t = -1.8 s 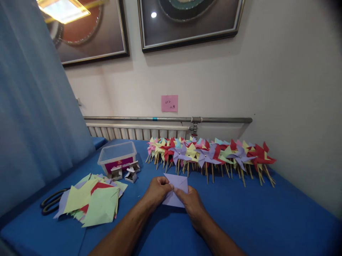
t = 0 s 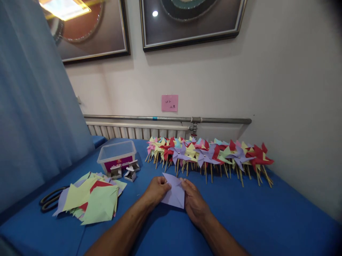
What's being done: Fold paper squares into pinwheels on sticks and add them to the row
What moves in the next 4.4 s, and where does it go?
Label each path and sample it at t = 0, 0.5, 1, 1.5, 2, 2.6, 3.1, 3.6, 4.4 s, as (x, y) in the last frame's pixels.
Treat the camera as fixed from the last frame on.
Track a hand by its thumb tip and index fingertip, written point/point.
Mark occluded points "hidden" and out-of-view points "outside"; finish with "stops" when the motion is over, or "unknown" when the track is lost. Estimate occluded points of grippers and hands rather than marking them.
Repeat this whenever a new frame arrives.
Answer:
purple paper square folded into a pinwheel: (174, 191) (174, 192) (175, 191) (176, 191) (176, 190) (175, 190) (169, 182) (172, 185) (173, 186)
left hand: (172, 185)/(168, 187) (175, 186)/(169, 188) (175, 186)/(169, 189) (175, 183)/(168, 187) (175, 182)/(168, 187) (177, 185)/(170, 188) (168, 179)/(167, 179) (171, 182)/(168, 183) (172, 183)/(170, 184)

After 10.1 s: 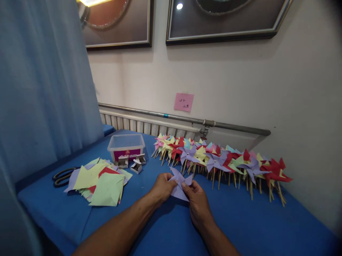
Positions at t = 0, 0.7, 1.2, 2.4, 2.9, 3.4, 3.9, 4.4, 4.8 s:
purple paper square folded into a pinwheel: (180, 184) (181, 184) (181, 185) (179, 187) (172, 178) (171, 177) (172, 173) (175, 175) (176, 175)
left hand: (178, 182)/(177, 183) (180, 183)/(177, 183) (182, 181)/(175, 184) (180, 184)/(174, 185) (173, 175)/(168, 177) (172, 174)/(167, 176) (172, 174)/(167, 177) (175, 176)/(172, 180) (174, 177)/(173, 181)
right hand: (181, 181)/(182, 180) (179, 181)/(182, 179) (180, 181)/(182, 180) (178, 184)/(182, 181) (182, 184)/(182, 176) (172, 189)/(170, 186) (176, 185)/(174, 186) (178, 181)/(178, 187) (177, 182)/(177, 189)

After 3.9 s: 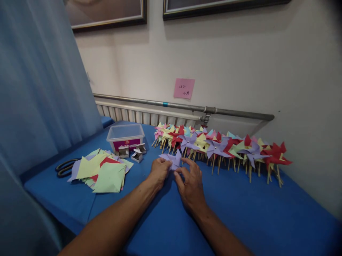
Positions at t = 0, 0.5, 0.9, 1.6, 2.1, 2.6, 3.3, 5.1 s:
purple paper square folded into a pinwheel: (173, 161) (175, 162) (176, 163) (177, 164) (180, 166) (181, 168) stops
left hand: (173, 161)/(168, 164) (175, 163)/(172, 167) (175, 164)/(173, 168) (177, 165)/(174, 168) (180, 168)/(176, 171) (181, 169)/(176, 171) (180, 170)/(177, 171) (138, 155)/(137, 155)
right hand: (177, 171)/(175, 172) (178, 167)/(179, 173) (178, 168)/(178, 175) (179, 167)/(180, 173) (178, 166)/(182, 162) (181, 168)/(183, 164) (180, 168)/(178, 168) (184, 167)/(182, 167)

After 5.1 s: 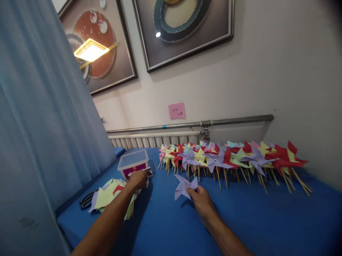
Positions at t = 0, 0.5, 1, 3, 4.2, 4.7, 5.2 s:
left hand: (145, 180)/(145, 180) (144, 181)/(143, 182) (139, 178)/(140, 181) (158, 192)/(160, 194) (159, 190)/(161, 192) (168, 180)/(170, 182) (184, 187)/(186, 190)

